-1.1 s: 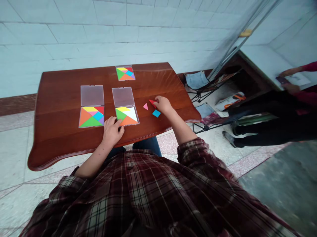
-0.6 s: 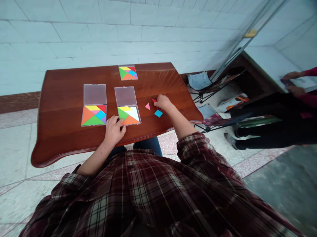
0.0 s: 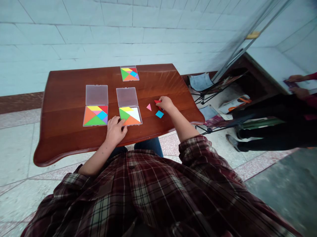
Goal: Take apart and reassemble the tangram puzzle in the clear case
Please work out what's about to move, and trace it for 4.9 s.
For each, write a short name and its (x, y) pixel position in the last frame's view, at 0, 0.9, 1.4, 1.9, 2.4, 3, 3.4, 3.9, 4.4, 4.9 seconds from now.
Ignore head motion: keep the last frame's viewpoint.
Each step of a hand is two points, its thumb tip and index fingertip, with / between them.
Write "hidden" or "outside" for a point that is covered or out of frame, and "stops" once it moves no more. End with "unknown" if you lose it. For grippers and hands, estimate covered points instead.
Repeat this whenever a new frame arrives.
red triangle piece: (157, 102) (136, 109) stops
small purple triangle piece: hidden (166, 108) (166, 108) (166, 108) (166, 109) (157, 108) (140, 116) (138, 117) (140, 119) (140, 119)
right hand: (158, 105)/(159, 103) (137, 108)/(136, 107) (144, 107)/(141, 106) (168, 109)/(166, 106) (166, 110)/(166, 109) (157, 108)/(159, 108) (142, 115)/(142, 114) (141, 116)/(137, 113) unknown

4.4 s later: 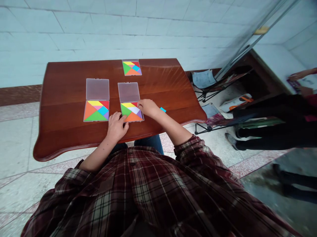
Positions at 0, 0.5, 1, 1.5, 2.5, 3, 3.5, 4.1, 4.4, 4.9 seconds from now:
blue square piece: (163, 110) (163, 110) (163, 110) (162, 111) (137, 112) stops

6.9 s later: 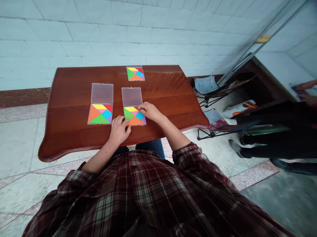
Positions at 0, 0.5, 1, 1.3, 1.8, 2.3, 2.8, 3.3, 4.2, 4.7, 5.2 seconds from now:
left hand: (129, 126)/(129, 120) (129, 126)/(129, 120) (127, 125)/(128, 118) (126, 127)/(129, 119) (126, 126)/(126, 119) (133, 128)/(128, 120) (131, 127)/(128, 120) (130, 127)/(128, 120) (129, 125)/(128, 121) (125, 119)/(124, 118) (127, 117)/(126, 117)
right hand: (141, 110)/(138, 111) (152, 111)/(148, 111) (152, 111)/(149, 110) (152, 111)/(149, 111) (152, 113)/(149, 112) (152, 113)/(148, 113) (147, 120)/(144, 116) (148, 121)/(146, 117) (146, 120)/(146, 114) (143, 122)/(142, 118) (137, 115)/(137, 109)

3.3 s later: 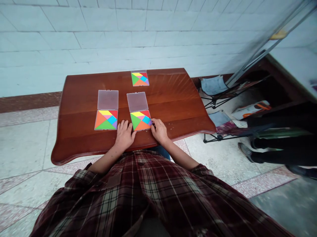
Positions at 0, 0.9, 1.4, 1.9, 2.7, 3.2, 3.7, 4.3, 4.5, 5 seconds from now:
yellow parallelogram piece: (137, 114) (137, 114) (136, 115) (135, 113) (138, 110) (135, 111) (133, 115) (131, 117) (131, 117) (132, 115)
large green triangle piece: (135, 121) (135, 121) (133, 122) (133, 120) (137, 115) (134, 114) (131, 121) (131, 123) stops
left hand: (135, 131)/(132, 124) (134, 129)/(133, 125) (130, 123)/(129, 123) (131, 121)/(131, 121) (140, 119)/(139, 118) (139, 119)/(138, 113) (133, 125)/(134, 119) stops
right hand: (153, 125)/(150, 121) (151, 124)/(150, 118) (147, 126)/(146, 122) (141, 120)/(141, 113) (141, 113)/(137, 110) (136, 115)/(135, 110) (135, 118)/(135, 115) (134, 118)/(135, 116) (134, 119)/(134, 117) (136, 117)/(136, 114)

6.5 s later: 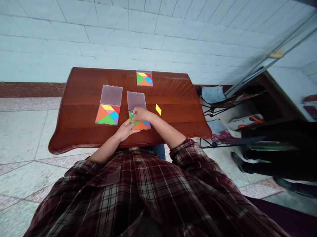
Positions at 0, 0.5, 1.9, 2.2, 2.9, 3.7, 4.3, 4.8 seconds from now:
large green triangle piece: (133, 118) (133, 119) (150, 104) (166, 106) stops
right hand: (132, 121)/(134, 116) (132, 121)/(134, 118) (151, 102)/(156, 104) (169, 105)/(171, 106) (142, 114)/(143, 112) (140, 114)/(141, 111) stops

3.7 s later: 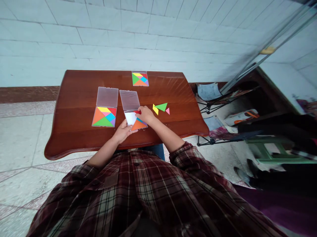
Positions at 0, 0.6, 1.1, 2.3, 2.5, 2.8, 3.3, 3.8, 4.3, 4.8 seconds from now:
red triangle piece: (138, 113) (137, 113) (136, 114) (153, 114) (156, 118) (156, 116) (156, 116) (156, 116) (156, 116) hidden
large orange triangle piece: (138, 125) (137, 125) (139, 125) (139, 127) (140, 126) (139, 126) (139, 117) (164, 117) stops
right hand: (136, 115)/(137, 112) (137, 114)/(138, 113) (136, 116)/(139, 112) (157, 114)/(155, 113) (161, 117)/(159, 117) (141, 134)/(138, 118) (143, 116)/(141, 118) (168, 115)/(167, 115) (143, 126)/(136, 116) (144, 127)/(143, 120)

